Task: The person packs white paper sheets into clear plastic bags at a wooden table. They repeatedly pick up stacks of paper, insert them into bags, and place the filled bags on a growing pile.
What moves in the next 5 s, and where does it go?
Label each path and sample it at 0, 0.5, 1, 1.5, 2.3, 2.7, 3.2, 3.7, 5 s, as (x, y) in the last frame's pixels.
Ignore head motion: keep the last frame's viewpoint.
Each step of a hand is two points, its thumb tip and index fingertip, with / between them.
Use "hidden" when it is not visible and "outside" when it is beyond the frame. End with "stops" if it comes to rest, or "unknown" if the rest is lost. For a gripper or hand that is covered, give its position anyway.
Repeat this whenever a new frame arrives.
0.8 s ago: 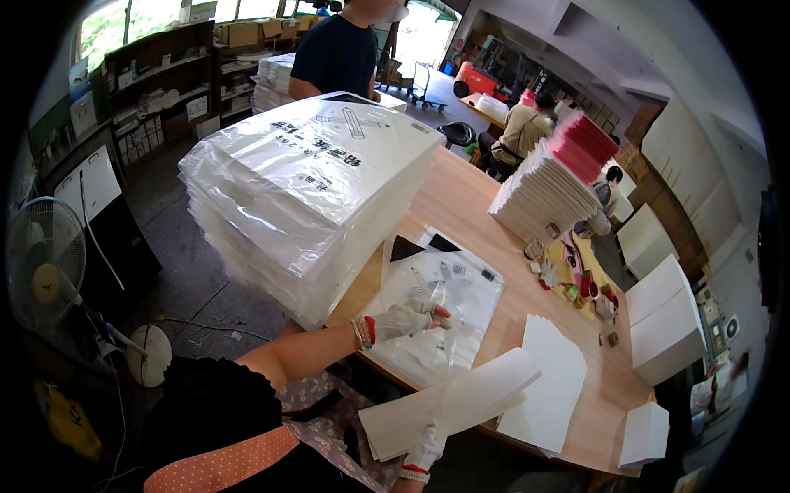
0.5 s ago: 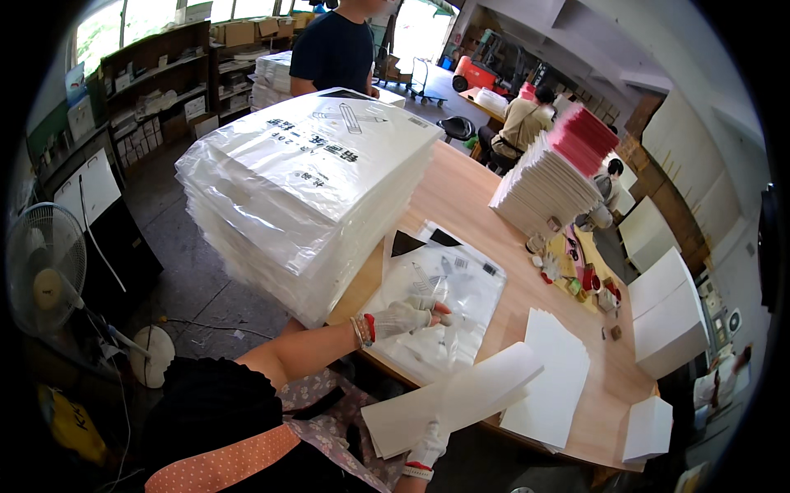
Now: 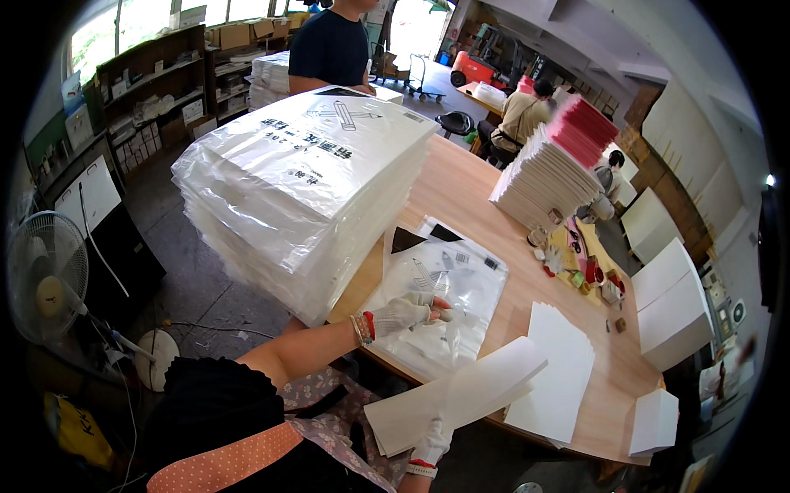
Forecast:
bunch of white paper sheets: (457, 396) (491, 406) (446, 388) (408, 374) (396, 390) (396, 391) (394, 393) (401, 387) (444, 364)
clear printed plastic bag: (432, 298) (432, 308) (429, 292) (428, 312) (425, 338) (415, 357) (407, 367) (401, 378) (440, 370)
left hand: (440, 315)/(448, 308) (433, 308)/(442, 301) (457, 315)/(464, 313) (420, 393)/(437, 386) (364, 348)/(365, 343) (343, 365)/(343, 363) (332, 374)/(332, 373) (319, 395)/(316, 389) (353, 391)/(359, 394)
right hand: (441, 421)/(445, 411) (462, 436)/(466, 428) (450, 436)/(457, 424) (459, 377)/(479, 374) (436, 414)/(446, 406) (420, 420)/(431, 410) (415, 425)/(426, 413) (400, 430)/(412, 416) (466, 453)/(464, 452)

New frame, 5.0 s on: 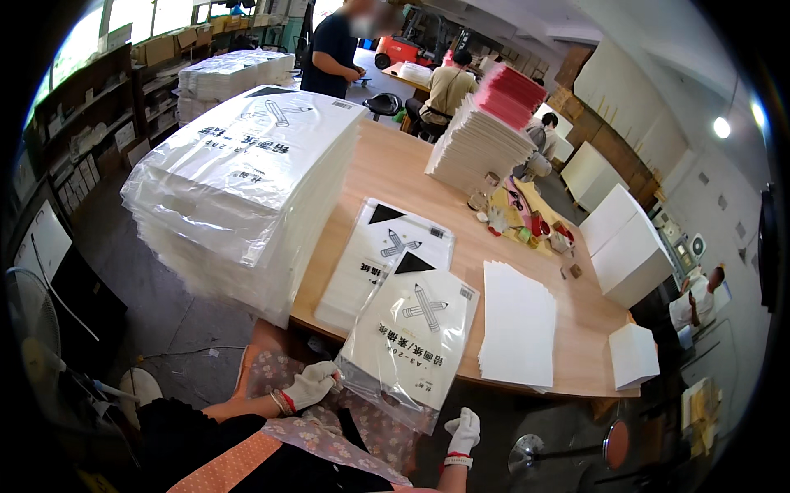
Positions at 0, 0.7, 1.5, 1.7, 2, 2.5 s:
bunch of white paper sheets: (413, 333) (318, 133) (261, 139) stops
clear printed plastic bag: (411, 339) (304, 139) (253, 146) stops
left hand: (334, 377)/(340, 380) (160, 179)/(169, 182) (163, 293)/(164, 282) (109, 183)/(115, 170) (165, 150)/(169, 147) (146, 174)/(149, 161)
right hand: (458, 416)/(455, 415) (379, 264)/(369, 244) (365, 315)/(351, 319) (378, 273)/(370, 270) (309, 167)/(341, 156) (257, 250)/(271, 207)

